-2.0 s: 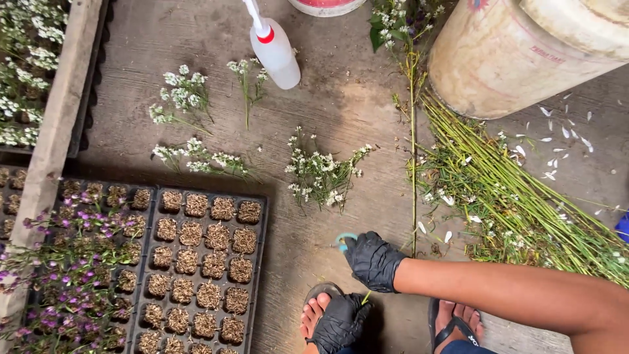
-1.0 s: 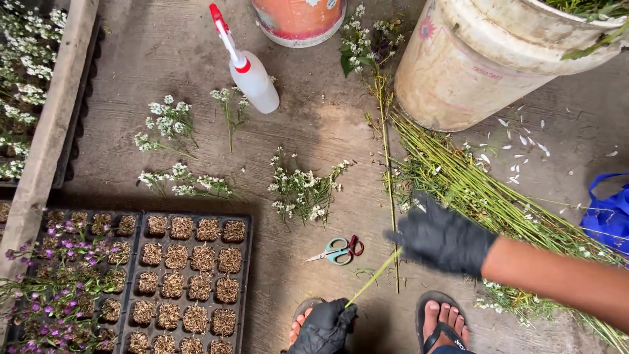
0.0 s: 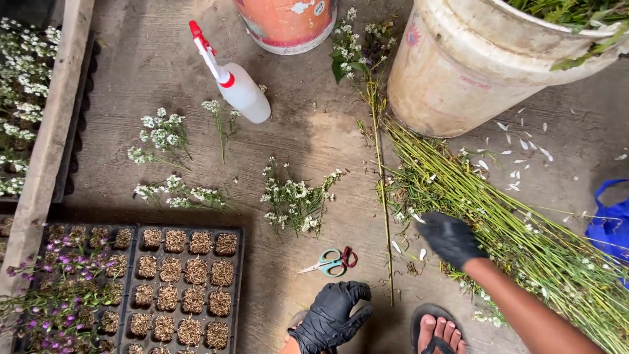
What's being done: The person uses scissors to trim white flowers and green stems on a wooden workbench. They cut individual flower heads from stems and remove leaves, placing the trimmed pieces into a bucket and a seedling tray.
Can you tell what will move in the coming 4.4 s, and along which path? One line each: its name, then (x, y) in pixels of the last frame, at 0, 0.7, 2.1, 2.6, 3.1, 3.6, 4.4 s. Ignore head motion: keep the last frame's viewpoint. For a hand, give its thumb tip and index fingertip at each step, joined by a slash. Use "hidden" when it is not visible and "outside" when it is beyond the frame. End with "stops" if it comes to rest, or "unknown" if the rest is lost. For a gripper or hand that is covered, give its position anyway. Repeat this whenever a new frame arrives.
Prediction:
teal-handled scissors with red loop: (327, 264) (327, 264) (327, 264) (338, 270) (368, 285) (370, 251) (379, 280)
long branching stem with white flowers: (378, 152) (376, 156) (274, 233) (279, 239) (295, 241) (327, 238) (337, 260)
left hand: (368, 307)/(370, 296) (361, 269)/(362, 262) (293, 253)/(313, 249) (303, 268)/(323, 269) (314, 270)/(334, 275) (336, 272)/(350, 288) (353, 292)/(356, 305)
right hand: (418, 223)/(420, 215) (384, 223)/(387, 228) (350, 303)/(351, 297) (350, 277)/(348, 269) (372, 289)/(368, 274) (374, 261)/(368, 236) (381, 286)/(374, 265)

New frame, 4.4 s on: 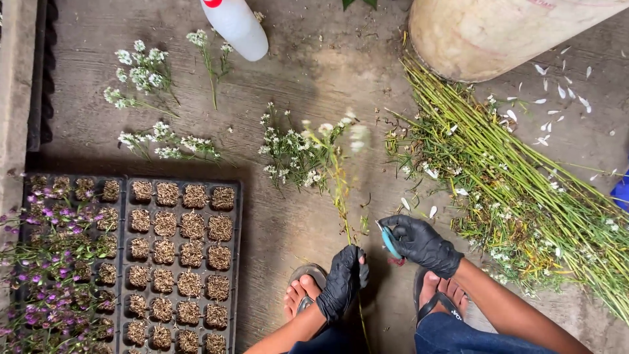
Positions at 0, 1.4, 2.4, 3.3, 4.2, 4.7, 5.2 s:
teal-handled scissors with red loop: (387, 239) (372, 232) (370, 231) (374, 196) (318, 249) stops
long branching stem with white flowers: (345, 218) (348, 222) (353, 220) (331, 214) (314, 213) (277, 216) (277, 212)
left hand: (358, 251)/(361, 263) (361, 260)/(359, 271) (362, 258)/(360, 274) (347, 252)/(344, 265) (330, 250)/(331, 267) (297, 245)/(302, 258) (299, 244)/(299, 256)
right hand: (387, 244)/(380, 223) (373, 239)/(369, 226) (387, 238)/(378, 235) (370, 210)/(381, 192) (360, 211)/(374, 172) (364, 249)/(360, 219) (372, 277)/(372, 241)

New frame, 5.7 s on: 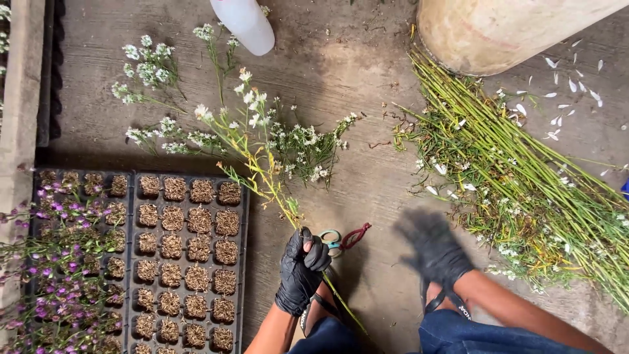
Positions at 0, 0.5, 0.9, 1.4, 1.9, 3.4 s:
long branching stem with white flowers: (282, 205) (285, 205) (288, 206) (296, 202) (325, 195) (289, 189)
left hand: (307, 237)/(307, 251) (309, 239)/(311, 255) (309, 240)/(310, 256) (315, 239)/(318, 256) (336, 228)/(354, 237) (304, 229)/(325, 243)
right hand: (398, 260)/(393, 227) (380, 161)/(389, 126) (353, 165)/(350, 132) (363, 141)/(371, 113) (385, 199)/(376, 182) (340, 241)/(342, 238)

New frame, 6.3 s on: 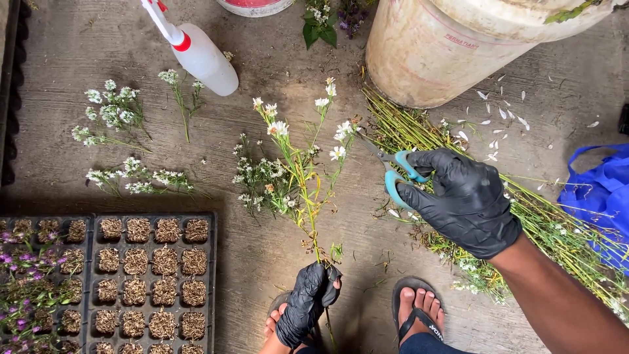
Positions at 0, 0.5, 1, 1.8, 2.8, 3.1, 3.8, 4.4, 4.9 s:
teal-handled scissors with red loop: (395, 169) (396, 170) (426, 190) (437, 201) (358, 247) stops
long branching stem with white flowers: hidden hidden (329, 225) (349, 220) (344, 226) (341, 227) (346, 229) (350, 231) (345, 231)
right hand: (399, 186)/(406, 162) (400, 186)/(408, 163) (431, 196)/(437, 180) (433, 204)/(437, 189) (358, 248)/(355, 235) (358, 221)/(356, 192) (360, 212)/(355, 210) (366, 211)/(359, 200) (363, 224)/(359, 215)

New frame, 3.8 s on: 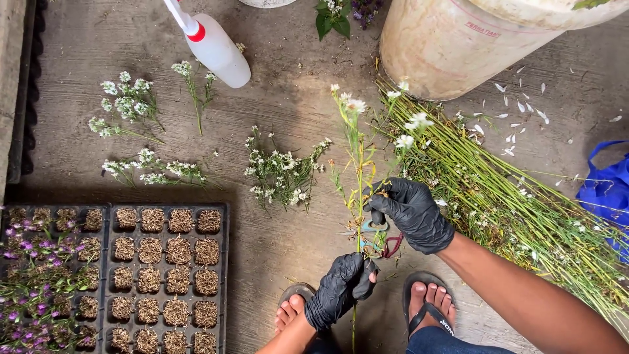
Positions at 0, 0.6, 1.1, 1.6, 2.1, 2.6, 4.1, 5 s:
left hand: (359, 258)/(374, 281) (360, 261)/(371, 286) (357, 259)/(370, 283) (359, 261)/(372, 284) (352, 254)/(365, 277) (354, 254)/(374, 272) (358, 252)/(378, 272) (360, 251)/(386, 253)
right hand: (373, 201)/(368, 200) (379, 201)/(372, 190) (376, 214)/(371, 205) (377, 217)/(372, 211) (399, 210)/(407, 206) (367, 206)/(362, 185) (365, 210)/(360, 204) (376, 194)/(376, 190)

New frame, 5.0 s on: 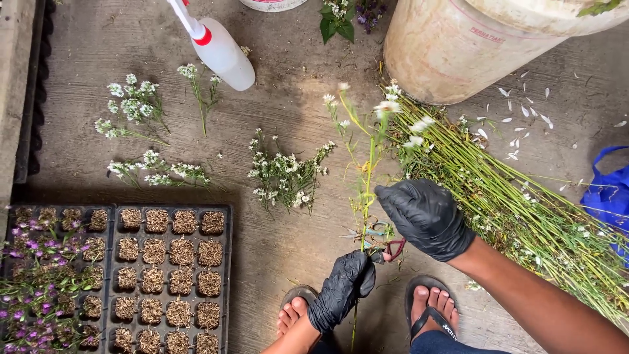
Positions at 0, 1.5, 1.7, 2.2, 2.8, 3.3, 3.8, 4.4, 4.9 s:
left hand: (364, 253)/(389, 255) (364, 258)/(392, 259) (366, 256)/(393, 260) (365, 258)/(392, 262) (365, 257)/(390, 256) (366, 256)/(389, 257) (369, 258)/(391, 266) (366, 258)/(391, 266) (370, 258)/(364, 288)
right hand: (380, 196)/(380, 192) (389, 197)/(387, 176) (389, 194)/(389, 185) (381, 203)/(379, 197) (406, 192)/(410, 181) (391, 187)/(386, 177) (385, 200)/(381, 189) (415, 187)/(417, 177) (396, 177)/(404, 179)

